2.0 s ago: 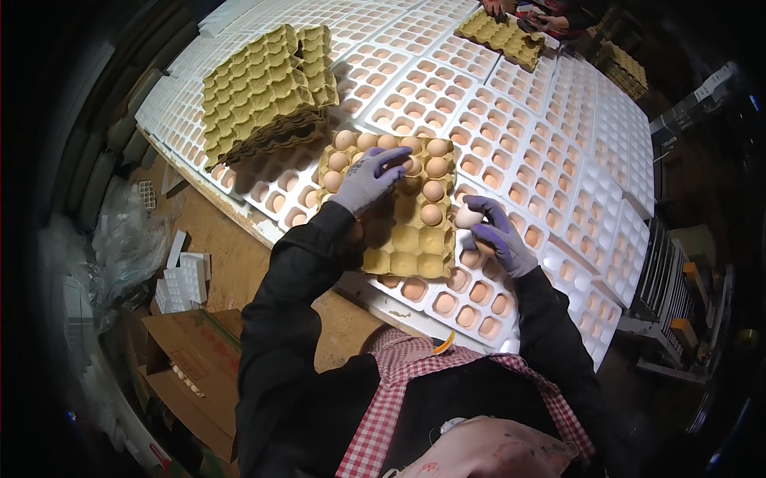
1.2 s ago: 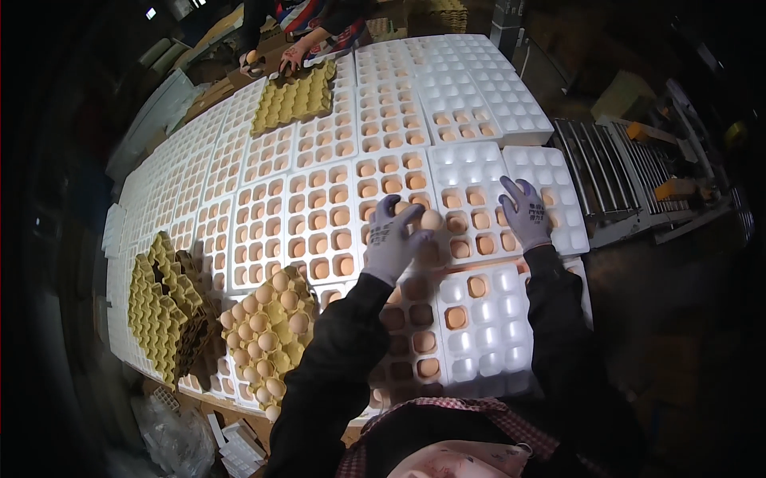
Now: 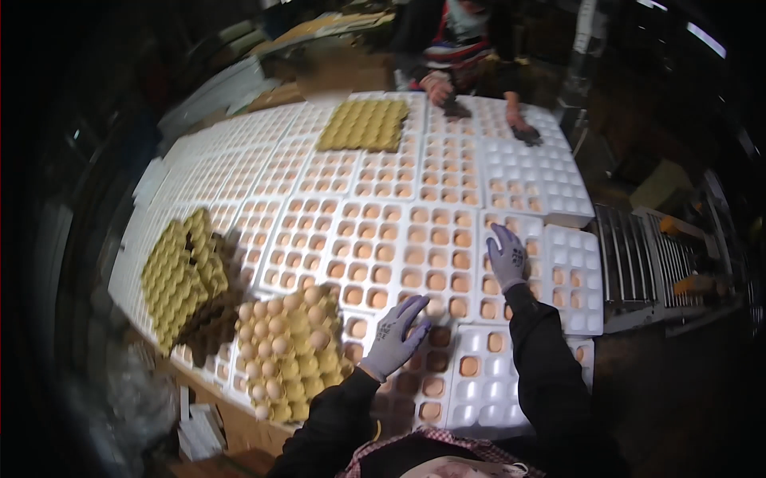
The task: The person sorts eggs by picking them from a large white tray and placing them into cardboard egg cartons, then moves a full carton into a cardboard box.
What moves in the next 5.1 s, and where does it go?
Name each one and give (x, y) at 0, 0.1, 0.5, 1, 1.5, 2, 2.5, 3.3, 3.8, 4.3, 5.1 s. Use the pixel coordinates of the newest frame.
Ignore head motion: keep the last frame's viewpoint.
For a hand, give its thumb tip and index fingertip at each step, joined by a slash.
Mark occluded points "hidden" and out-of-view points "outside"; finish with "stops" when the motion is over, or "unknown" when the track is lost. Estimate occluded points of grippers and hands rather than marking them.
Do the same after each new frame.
handful of brown eggs: hidden (308, 292) (294, 296) (278, 301) (319, 268) (510, 234) (566, 233) hidden hidden hidden hidden
handful of brown eggs: hidden (271, 311) (268, 318) (258, 310) (252, 295) (377, 272) (541, 242) (567, 244) hidden hidden hidden
left hand: (426, 326)/(426, 301) (383, 351)/(379, 329) (306, 310)/(288, 307) (288, 320)/(270, 317) (262, 310)/(265, 294) (383, 284)/(375, 259) (539, 260)/(539, 235) (581, 270)/(580, 250) (277, 348)/(258, 335) (239, 312)/(241, 310) (263, 357)/(263, 339)
right hand: (490, 239)/(495, 225) (446, 252)/(447, 233) (306, 307)/(293, 292) (282, 307)/(273, 288) (325, 296)/(328, 278) (500, 244)/(512, 232) (556, 227)/(559, 220) (580, 267)/(593, 261) (444, 268)/(441, 248) (274, 287)/(268, 276) (343, 311)/(339, 281)

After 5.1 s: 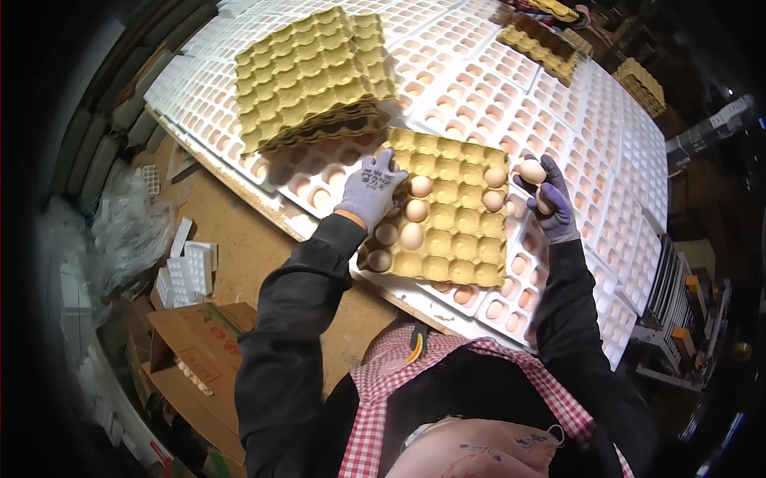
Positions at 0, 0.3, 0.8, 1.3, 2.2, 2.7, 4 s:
handful of brown eggs: (536, 182) (499, 189) (638, 282) (641, 287) hidden hidden hidden
handful of brown eggs: (393, 173) (394, 170) (395, 164) (625, 275) hidden hidden hidden
handful of brown eggs: hidden hidden (485, 170) (485, 170) (485, 170) (488, 178) (475, 192)
handful of brown eggs: hidden hidden hidden hidden hidden (390, 213) (358, 239)
left hand: (390, 195)/(404, 175) (404, 178)/(406, 175) (400, 178)/(400, 154) (617, 287)/(626, 284) (642, 268)/(642, 260) (418, 237)/(398, 219) (365, 261)/(366, 229)
right hand: (544, 183)/(536, 156) (491, 212)/(498, 192) (629, 279)/(642, 276) (640, 283)/(644, 276) (648, 275)/(646, 272) (489, 188)/(493, 152) (462, 219)/(478, 191)

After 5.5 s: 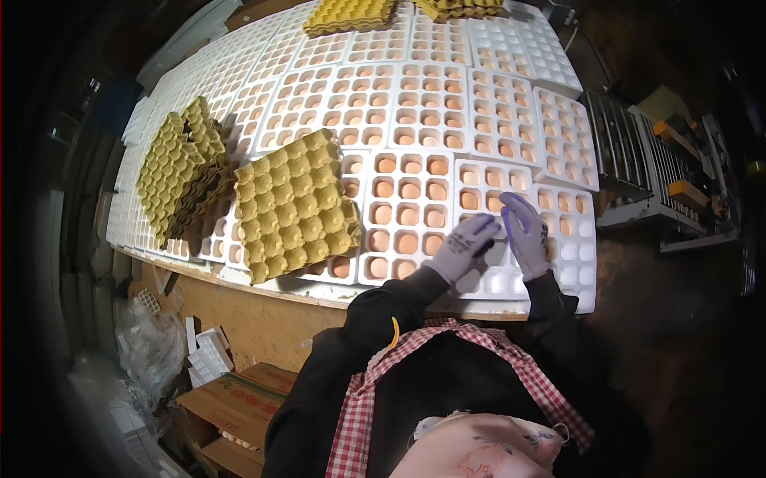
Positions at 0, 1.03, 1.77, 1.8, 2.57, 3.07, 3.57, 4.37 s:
yellow cardboard egg tray: (294, 207) (150, 160) (167, 161) stops
yellow cardboard egg tray with eggs: hidden hidden (209, 442) (209, 442) (244, 407) (237, 428) (189, 394) (398, 192)
left hand: (488, 248)/(498, 226) (285, 299)/(278, 274) (247, 421)/(243, 418) (245, 427)/(242, 425) (240, 420)/(248, 423) (234, 437)/(237, 441) (189, 442)/(184, 440) (353, 190)/(342, 166)
right hand: (505, 211)/(504, 199) (190, 185)/(167, 190) (180, 285)/(162, 280) (184, 327)/(168, 319) (250, 381)/(255, 381) (236, 405)/(240, 402) (197, 396)/(199, 370) (452, 209)/(459, 193)

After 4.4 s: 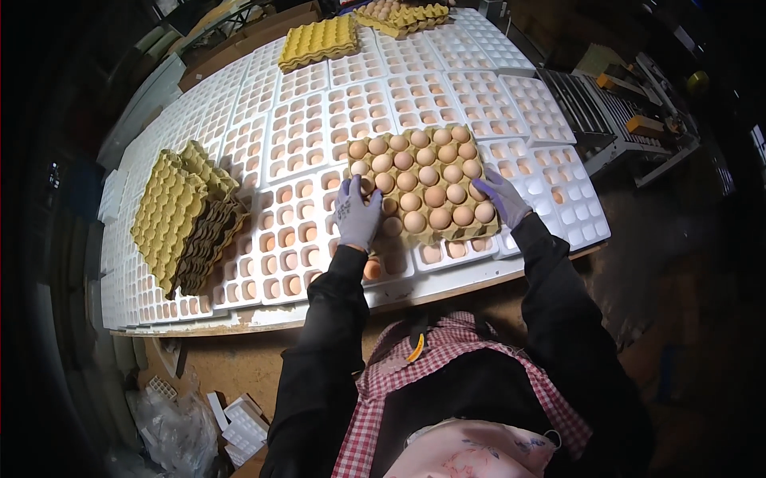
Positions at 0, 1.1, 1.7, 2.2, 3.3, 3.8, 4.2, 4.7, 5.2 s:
handful of brown eggs: (474, 206) (448, 186) (523, 205) (527, 184) hidden hidden hidden hidden hidden
handful of brown eggs: hidden (407, 184) (357, 271) (525, 227) hidden hidden hidden hidden hidden
handful of brown eggs: hidden hidden hidden (437, 139) (447, 139) (577, 171) (599, 194) hidden hidden
handful of brown eggs: hidden hidden hidden hidden (426, 145) (539, 175) (571, 191) hidden hidden
left hand: (379, 193)/(360, 175) (422, 200)/(424, 189) (369, 276)/(354, 258) (533, 240)/(529, 214) (440, 158)/(439, 144) (546, 185)/(534, 166) (579, 201)/(581, 186) (418, 195)/(424, 161) (398, 173)/(398, 153)
right hand: (474, 181)/(469, 170) (456, 206)/(447, 184) (522, 220)/(518, 200) (521, 186)/(516, 174) (463, 139)/(453, 120) (572, 174)/(581, 164) (591, 188)/(594, 176) (489, 167)/(478, 139) (425, 166)/(416, 150)

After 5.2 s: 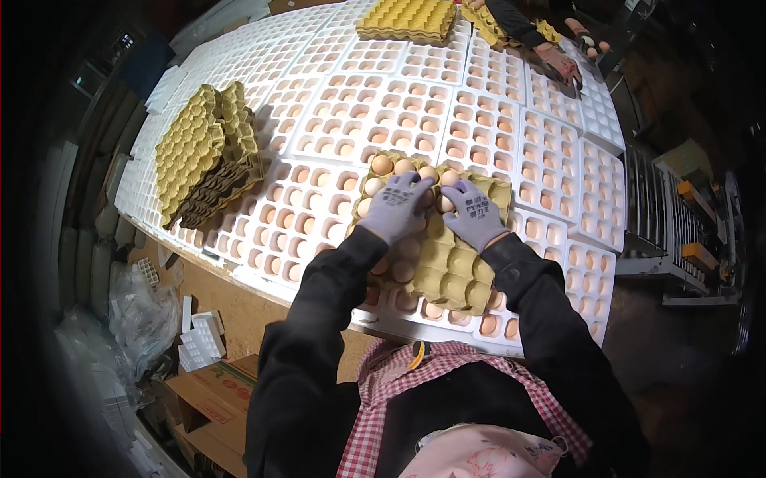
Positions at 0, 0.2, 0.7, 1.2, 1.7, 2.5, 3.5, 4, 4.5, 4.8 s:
yellow cardboard egg tray with eggs: (431, 233) (431, 233) (431, 233) (431, 233) (431, 233) (431, 233) (432, 229) (570, 202) (554, 207) (554, 207)
handful of brown eggs: (448, 191) (471, 190) (483, 223) (564, 348) hidden hidden hidden hidden hidden hidden
handful of brown eggs: (416, 179) (413, 176) (405, 176) (410, 180) (546, 317) hidden hidden hidden hidden hidden
handful of brown eggs: hidden hidden hidden hidden hidden hidden hidden hidden (561, 224) (546, 219)
left hand: (418, 207)/(427, 187) (419, 197)/(423, 187) (404, 200)/(404, 187) (414, 196)/(405, 176) (540, 328)/(560, 307) (391, 279)/(402, 253) (373, 215)/(371, 203) (523, 193)/(515, 173) (500, 225)/(496, 200) (516, 265)/(532, 230)
right hand: (450, 211)/(449, 190) (476, 193)/(473, 172) (460, 244)/(481, 212) (548, 348)/(560, 336) (584, 343)/(585, 336) (457, 242)/(470, 214) (495, 239)/(497, 237) (618, 210)/(621, 202) (564, 229)/(568, 218) (547, 233)/(547, 212)

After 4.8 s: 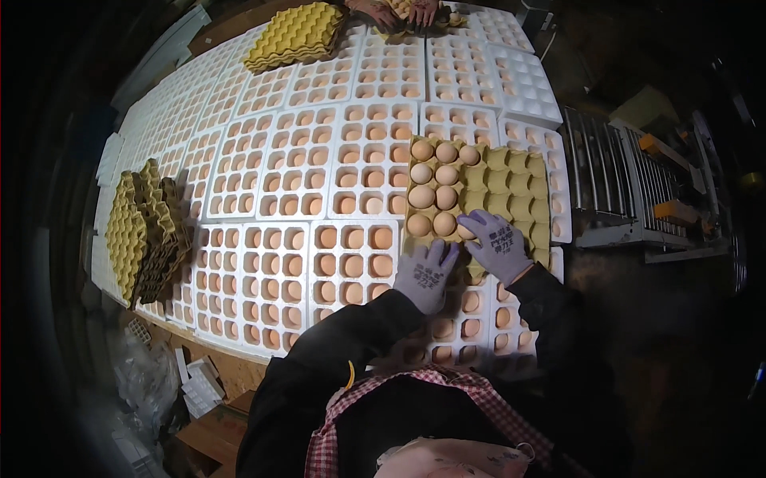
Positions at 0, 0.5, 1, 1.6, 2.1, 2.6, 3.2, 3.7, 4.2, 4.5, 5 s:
yellow cardboard egg tray with eggs: (479, 209) (479, 209) (479, 209) (479, 209) (479, 209) (479, 209) (479, 209) (484, 210) (249, 369) (220, 458) outside
handful of brown eggs: (467, 229) (448, 211) (522, 97) hidden hidden hidden hidden hidden hidden hidden hidden
handful of brown eggs: (407, 246) (421, 254) (435, 261) (423, 212) (520, 84) hidden hidden hidden hidden hidden hidden
left hand: (440, 287)/(451, 247) (443, 274)/(451, 247) (435, 287)/(441, 266) (433, 201)/(440, 193) (525, 92)/(523, 75) (562, 70)/(550, 68) (457, 89)/(452, 76) (425, 217)/(412, 214) (214, 421)/(222, 393) outside/(236, 471) outside
right hand: (470, 245)/(466, 221) (447, 236)/(447, 209) (516, 102)/(529, 92) (544, 101)/(548, 94) (533, 111)/(541, 106) (539, 107)/(543, 110) (554, 110)/(561, 108) (544, 207)/(543, 198) (314, 299)/(311, 277) (200, 424)/(193, 404) (204, 444)/(210, 442)

